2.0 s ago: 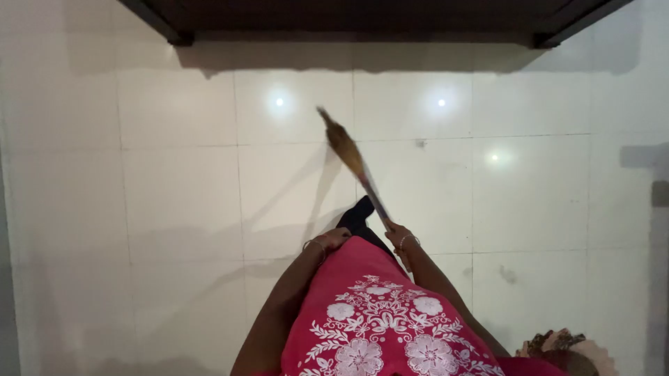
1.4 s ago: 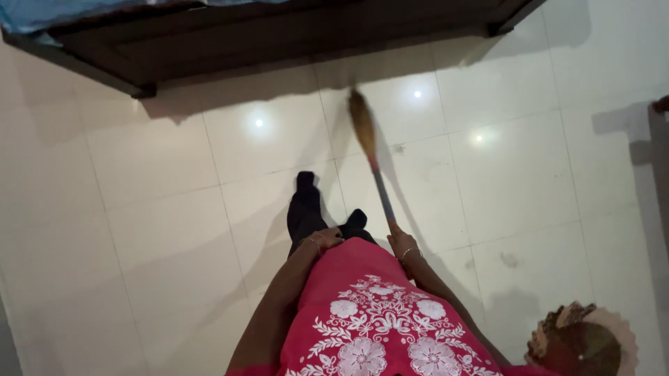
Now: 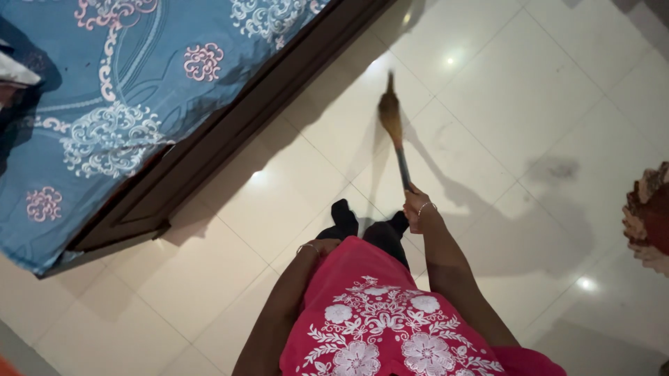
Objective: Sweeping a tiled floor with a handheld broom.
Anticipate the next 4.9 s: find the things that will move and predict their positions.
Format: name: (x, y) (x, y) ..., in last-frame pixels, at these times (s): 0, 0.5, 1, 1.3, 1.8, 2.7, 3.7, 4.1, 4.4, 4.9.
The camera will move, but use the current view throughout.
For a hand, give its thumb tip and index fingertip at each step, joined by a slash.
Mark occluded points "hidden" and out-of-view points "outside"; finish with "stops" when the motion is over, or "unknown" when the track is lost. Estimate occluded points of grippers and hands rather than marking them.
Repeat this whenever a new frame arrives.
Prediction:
grass broom with grey handle: (398, 146) (381, 172) (376, 204) (419, 193) (459, 167) (441, 208) (447, 175) (473, 138) (433, 117) (440, 110)
left hand: (347, 252)/(346, 249) (353, 257)/(350, 251) (362, 260)/(358, 252) (374, 258)/(366, 247) (381, 259)/(372, 247) (387, 253)/(382, 244) (408, 206)/(404, 199) (408, 169)/(405, 167) (408, 143)/(404, 145) (399, 139)/(395, 143)
right hand: (405, 191)/(408, 183) (391, 236)/(395, 223) (407, 258)/(402, 247) (436, 247)/(440, 248) (458, 230)/(458, 220) (457, 263)/(455, 256) (462, 232)/(458, 223) (454, 202)/(457, 195) (435, 194)/(437, 184) (437, 166)/(436, 169)

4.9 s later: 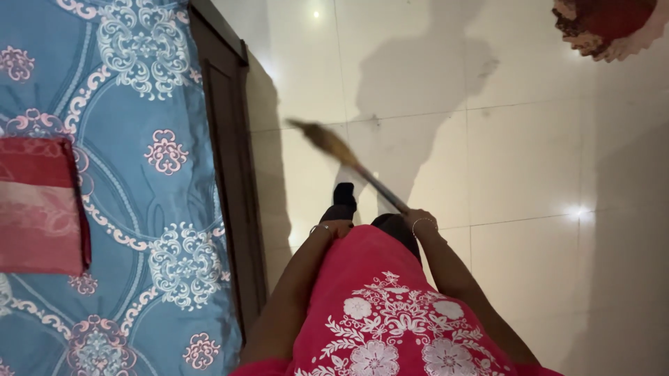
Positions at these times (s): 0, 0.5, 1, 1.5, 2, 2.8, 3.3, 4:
grass broom with grey handle: (358, 167) (354, 162) (329, 220) (344, 170) (313, 174) (312, 131) (283, 132) (299, 137)
left hand: (355, 234)/(355, 230) (354, 236)/(354, 232) (349, 251)/(351, 246) (337, 254)/(341, 244) (326, 220)/(325, 219) (309, 206)/(308, 205) (302, 207)/(299, 204) (302, 203)/(299, 201)
right hand: (399, 215)/(401, 210) (401, 228)/(400, 218) (387, 243)/(382, 238) (378, 217)/(377, 210) (377, 222)/(368, 208) (358, 198)/(358, 186) (323, 173)/(321, 162) (339, 197)/(344, 191)

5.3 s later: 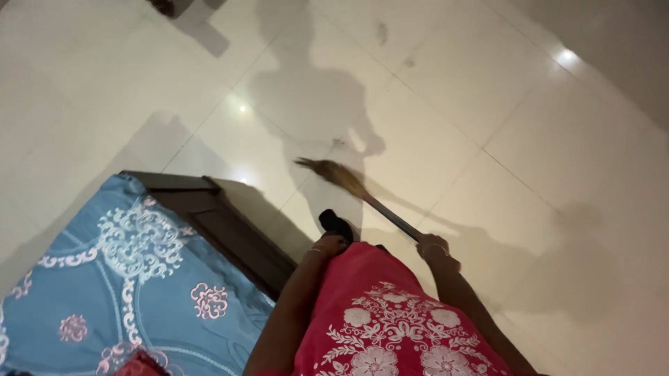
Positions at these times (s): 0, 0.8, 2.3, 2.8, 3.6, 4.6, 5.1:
grass broom with grey handle: (367, 196) (404, 221) (320, 194) (372, 215) (313, 176) (289, 189) (339, 194)
left hand: (348, 246)/(347, 243) (349, 273)/(347, 267) (268, 237)/(270, 230) (270, 234)/(271, 228) (273, 232)/(276, 225) (273, 235)/(274, 229) (276, 228)/(279, 222)
right hand: (417, 245)/(417, 237) (398, 300)/(402, 294) (321, 256)/(332, 245) (354, 254)/(360, 255) (321, 236)/(332, 226) (302, 237)/(312, 228) (330, 242)/(341, 239)

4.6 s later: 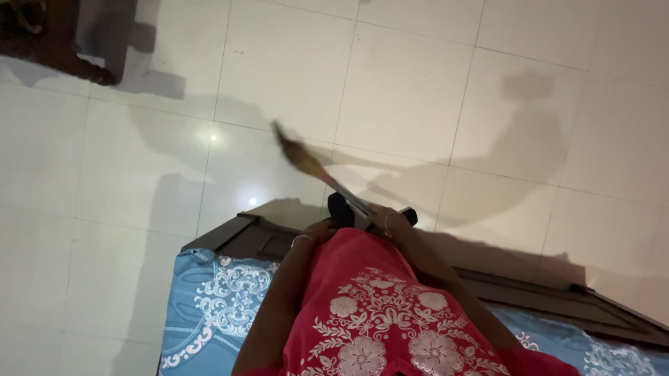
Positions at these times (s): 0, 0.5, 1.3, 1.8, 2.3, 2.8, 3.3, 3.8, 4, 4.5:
grass broom with grey handle: (330, 182) (380, 160) (330, 165) (409, 140) (434, 132) (359, 146) (422, 118) (462, 119) (447, 111) (381, 113)
left hand: (338, 231)/(334, 225) (336, 224)/(334, 217) (344, 221)/(337, 216) (350, 216)/(344, 214) (349, 210)/(347, 209) (359, 203)/(355, 202) (374, 192)/(370, 191) (383, 180)/(376, 176) (382, 171)/(374, 169) (373, 161)/(367, 160)
right hand: (369, 218)/(370, 205) (397, 209)/(403, 200) (378, 205)/(378, 190) (416, 192)/(418, 190) (451, 178)/(436, 174) (395, 181)/(394, 171) (436, 172)/(439, 164) (455, 159)/(458, 161) (450, 159)/(454, 155) (418, 147)/(415, 146)

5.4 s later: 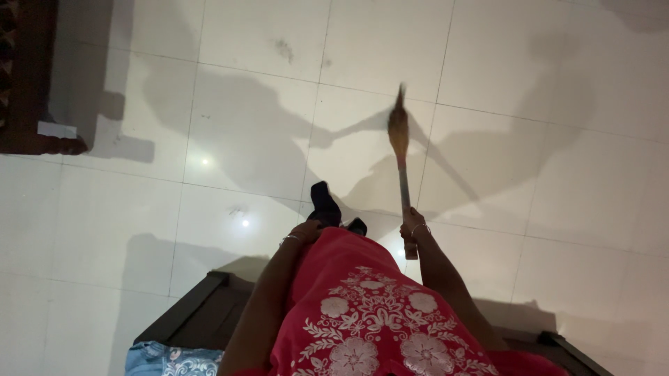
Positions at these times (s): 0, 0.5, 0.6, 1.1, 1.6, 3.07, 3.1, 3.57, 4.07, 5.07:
grass broom with grey handle: (401, 164) (341, 170) (324, 176) (334, 149) (384, 136) (397, 90) (399, 92) (351, 117) (335, 107) (351, 95)
right hand: (404, 204)/(401, 210) (364, 217)/(371, 210) (356, 218)/(360, 206) (366, 207)/(372, 193) (388, 170)/(386, 177) (405, 133)/(403, 139) (406, 132)/(404, 139) (379, 151)/(384, 149) (385, 142)/(383, 134) (393, 137)/(388, 132)

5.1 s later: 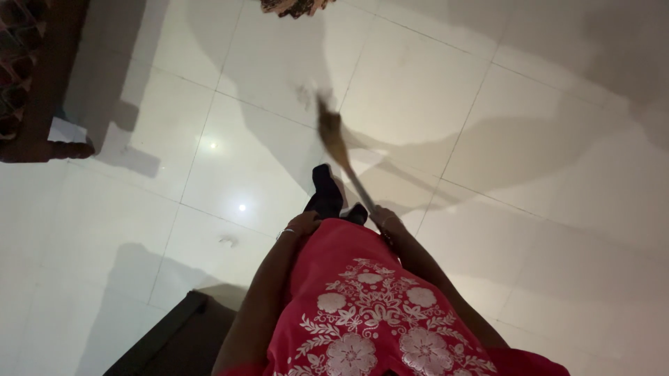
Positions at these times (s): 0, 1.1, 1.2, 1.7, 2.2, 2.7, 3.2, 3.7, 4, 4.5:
grass broom with grey handle: (349, 171) (377, 135) (370, 139) (290, 167) (320, 113) (338, 114) (278, 137) (326, 75) (330, 73) (273, 123)
left hand: (324, 221)/(319, 216) (322, 209)/(319, 204) (320, 210)/(318, 205) (311, 202)/(307, 198) (310, 195)/(305, 191) (310, 189)/(307, 184) (311, 185)/(307, 183) (314, 176)/(310, 175) (313, 171)/(307, 172) (305, 154)/(301, 155)
right hand: (381, 224)/(377, 217) (390, 177)/(387, 184) (382, 178)/(383, 187) (333, 189)/(337, 186) (357, 165)/(365, 159) (364, 162)/(363, 159) (332, 152)/(333, 143) (359, 119)/(364, 115) (355, 110)/(358, 115) (329, 127)/(329, 120)

